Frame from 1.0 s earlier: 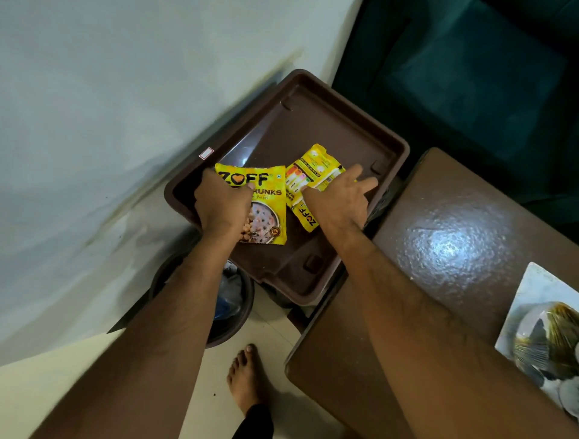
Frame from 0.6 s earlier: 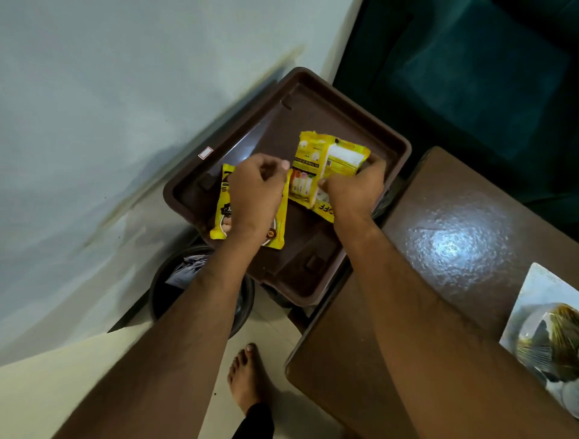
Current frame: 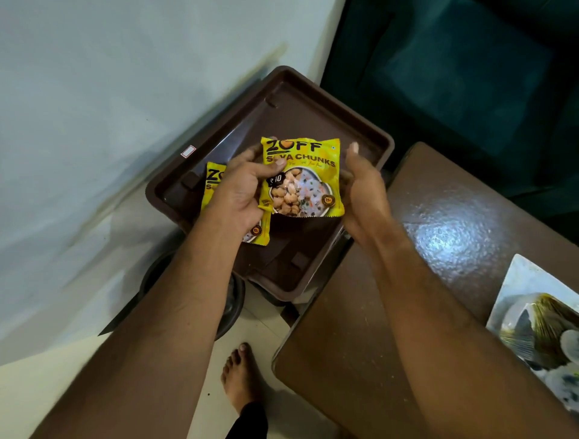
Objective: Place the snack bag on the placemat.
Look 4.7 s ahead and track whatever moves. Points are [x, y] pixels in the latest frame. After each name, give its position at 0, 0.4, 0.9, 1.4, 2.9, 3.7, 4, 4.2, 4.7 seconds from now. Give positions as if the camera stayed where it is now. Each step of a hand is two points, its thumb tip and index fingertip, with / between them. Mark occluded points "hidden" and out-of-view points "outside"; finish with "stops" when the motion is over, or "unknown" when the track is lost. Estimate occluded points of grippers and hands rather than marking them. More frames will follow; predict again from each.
yellow soya chunks snack bag: [235, 204] [235, 204] [239, 204] [247, 210] outside [553, 344] [549, 342] [538, 338] [537, 341]
yellow soya chunks snack bag: [301, 177] [309, 187] [315, 192] [331, 195] outside outside outside outside outside
left hand: [287, 169]/[282, 151] [301, 173]/[293, 166] [251, 195]/[203, 173] [260, 212]/[231, 198] outside [568, 313]/[547, 319] [565, 317]/[545, 309] [554, 313]/[532, 299] [551, 317]/[523, 281]
right hand: [341, 154]/[332, 157] [301, 182]/[312, 170] [317, 171]/[315, 173] [330, 198]/[333, 186] outside outside outside outside outside

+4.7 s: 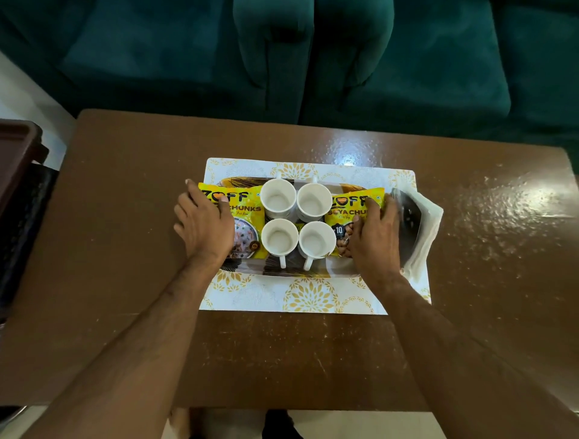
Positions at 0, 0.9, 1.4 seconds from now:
left hand: [222, 195]/[185, 181] [289, 250]/[270, 222] [288, 252]/[274, 219]
right hand: [362, 216]/[371, 201] [303, 247]/[326, 220] [305, 253]/[321, 224]

